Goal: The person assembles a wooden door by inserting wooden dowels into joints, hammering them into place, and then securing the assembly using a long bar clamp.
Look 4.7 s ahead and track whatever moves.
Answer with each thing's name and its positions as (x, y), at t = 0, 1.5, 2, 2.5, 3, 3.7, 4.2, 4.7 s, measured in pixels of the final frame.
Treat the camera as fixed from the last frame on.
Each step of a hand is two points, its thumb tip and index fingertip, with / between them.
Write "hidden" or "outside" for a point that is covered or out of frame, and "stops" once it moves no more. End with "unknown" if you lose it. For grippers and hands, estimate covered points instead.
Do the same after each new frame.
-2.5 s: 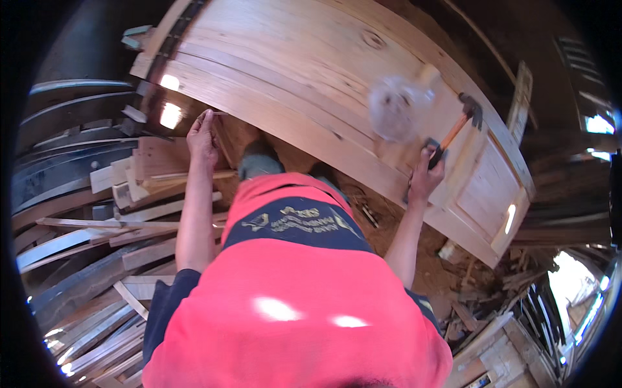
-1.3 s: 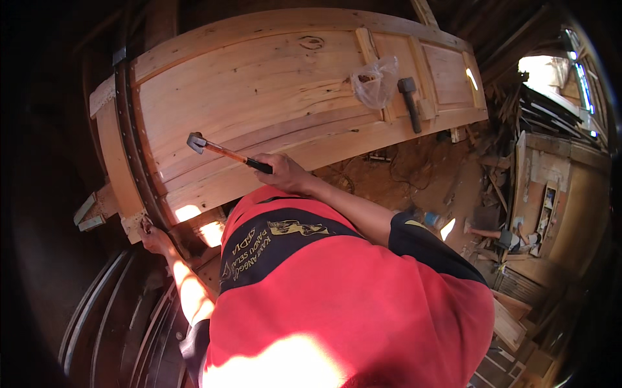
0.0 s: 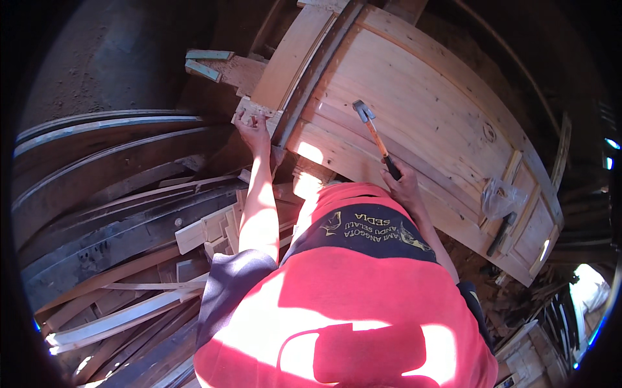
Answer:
claw hammer with orange and black handle: (376, 138) (355, 134) (288, 115) (292, 113) (294, 116) (298, 76) (314, 75) (315, 81)
small wooden dowel: (256, 118) (265, 116) (266, 110) (269, 119) (269, 119) (269, 119) (269, 119) hidden
left hand: (259, 112)/(257, 112) (268, 113)/(265, 111) (269, 114)/(267, 111) (254, 129)/(251, 127) (292, 190)/(292, 189) (305, 242)/(306, 241) (315, 249)/(318, 249) (316, 253)/(319, 251)
right hand: (385, 171)/(386, 162) (370, 167)/(372, 155) (314, 139)/(315, 129) (313, 133)/(316, 126) (317, 131)/(320, 122) (307, 135)/(306, 125) (316, 131)/(316, 125) (313, 129)/(316, 123)

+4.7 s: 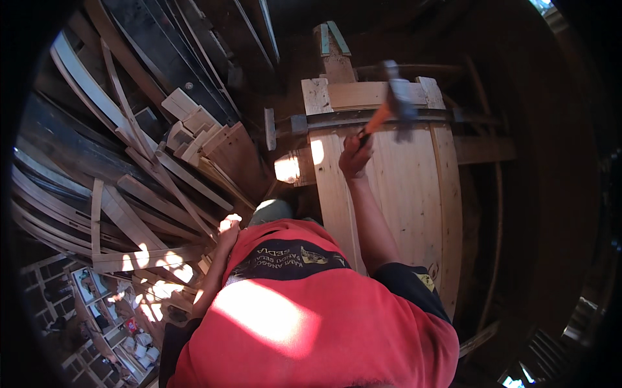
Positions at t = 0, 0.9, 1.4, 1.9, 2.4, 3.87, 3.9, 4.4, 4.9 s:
claw hammer with orange and black handle: (381, 114) (355, 110) (340, 122) (371, 154) (357, 125) (365, 87) (376, 85) (428, 127) (379, 134)
small wooden dowel: hidden hidden (273, 115) (319, 86) (316, 87) (321, 92) stops
left hand: (235, 219)/(238, 220) (236, 214)/(237, 212) (278, 119)/(279, 119) (320, 90)/(321, 92) (321, 95)/(321, 94) (282, 87)/(287, 86) (279, 90)/(283, 88) stops
right hand: (347, 134)/(350, 135) (345, 139)/(349, 141) (346, 143)/(350, 153) (365, 179)/(362, 187) (357, 151)/(355, 162) (356, 120)/(356, 127) (360, 118)/(357, 125) (361, 115)/(359, 117) (344, 122)/(347, 124)

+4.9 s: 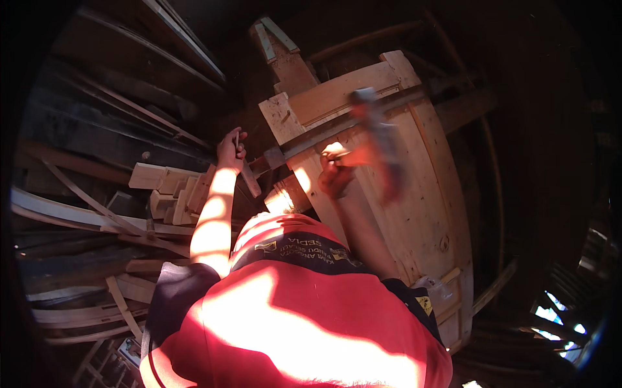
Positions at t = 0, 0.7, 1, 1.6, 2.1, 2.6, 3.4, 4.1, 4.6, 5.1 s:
claw hammer with orange and black handle: (362, 155) (312, 130) (376, 148) (402, 173) (413, 128) (412, 96) (409, 93) (450, 97) (418, 94) (405, 96)
small wooden dowel: (237, 142) (249, 124) (291, 96) (398, 77) (397, 75) (399, 81) hidden hidden hidden hidden
left hand: (234, 133)/(238, 127) (255, 119)/(250, 117) (295, 103)/(295, 102) (396, 74)/(395, 73) (393, 76)/(392, 72) (378, 86)/(376, 82) (372, 90)/(371, 84) (373, 90)/(373, 84) (374, 90)/(376, 84) (374, 87)/(379, 76)
right hand: (321, 156)/(324, 153) (325, 161)/(330, 163) (372, 180)/(370, 186) (391, 197)/(386, 205) (408, 154)/(406, 160) (408, 119)/(409, 128) (409, 118)/(412, 123) (425, 108)/(426, 109) (412, 115)/(414, 121) (405, 117)/(407, 125)

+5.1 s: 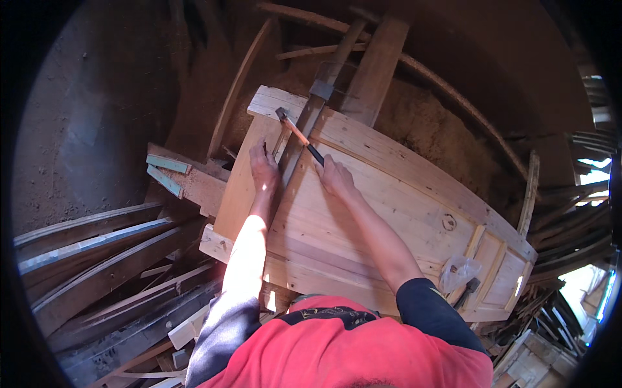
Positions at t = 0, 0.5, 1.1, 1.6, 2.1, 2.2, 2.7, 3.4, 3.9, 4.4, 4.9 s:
claw hammer with orange and black handle: (299, 136) (341, 146) (324, 153) (291, 125) (287, 107) (308, 118) (297, 122) (294, 111) (286, 123) (281, 124) (289, 123)
small wooden dowel: (265, 148) (255, 120) (261, 112) (266, 112) (269, 118) (269, 118) (269, 118) (269, 118) hidden hidden hidden
left hand: (266, 153)/(262, 139) (260, 120)/(257, 115) (265, 111)/(261, 108) (267, 114)/(263, 109) (265, 121)/(256, 114) (261, 132)/(248, 121) (258, 147)/(244, 138) stops
right hand: (315, 161)/(325, 162) (346, 181)/(349, 188) (336, 189)/(339, 192) (310, 162)/(317, 161) (302, 151)/(311, 145) (305, 154)/(313, 147) (308, 155)/(318, 150) (300, 154)/(310, 147) (307, 152)/(317, 152) (306, 154)/(317, 151) (301, 154)/(311, 149)

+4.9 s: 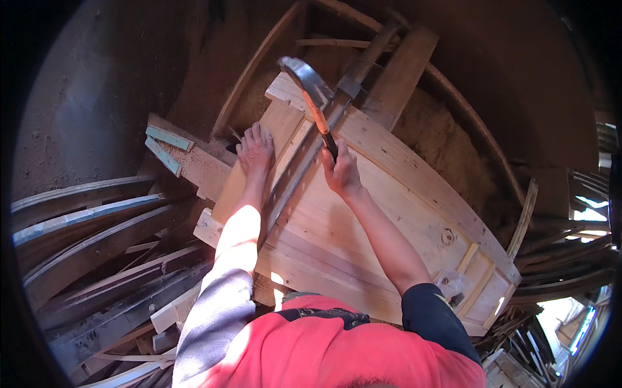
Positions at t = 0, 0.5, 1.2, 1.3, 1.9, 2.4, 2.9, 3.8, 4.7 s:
claw hammer with orange and black handle: (318, 114) (316, 111) (304, 108) (301, 103) (373, 225) (373, 254) (373, 251) (360, 249) (360, 249)
long metal bar clamp: (302, 157) (302, 157) (302, 157) (302, 157) (302, 157) (302, 157) (293, 166) (289, 171) (321, 172)
left hand: (267, 134)/(257, 125) (267, 134)/(256, 127) (266, 135)/(256, 128) (263, 135)/(254, 129) (236, 142)/(235, 137) (201, 279)/(212, 275) (230, 293)/(243, 294) (253, 320)/(260, 318) (330, 341)/(335, 331)
right hand: (321, 149)/(330, 145) (327, 143)/(336, 145) (321, 141)/(332, 140) (317, 144)/(328, 143) (375, 258)/(383, 253) (366, 281)/(376, 273) (368, 276)/(378, 270) (348, 322)/(347, 316) (328, 316)/(334, 306)

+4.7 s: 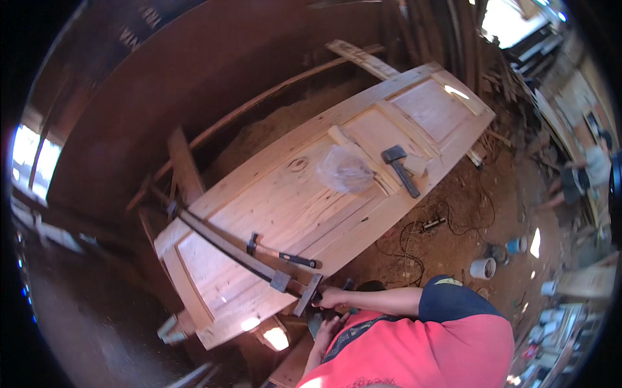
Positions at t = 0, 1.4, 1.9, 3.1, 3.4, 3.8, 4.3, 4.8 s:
long metal bar clamp: (231, 250) (244, 237) (333, 222) outside outside outside outside outside
left hand: (336, 319)/(337, 309) (210, 205)/(220, 207) (386, 229)/(392, 238) outside outside (422, 381)/(408, 380) (431, 255)/(420, 255) (402, 282)/(390, 281)
right hand: (312, 306)/(318, 296) (344, 299)/(344, 285) (405, 364)/(416, 365) unknown

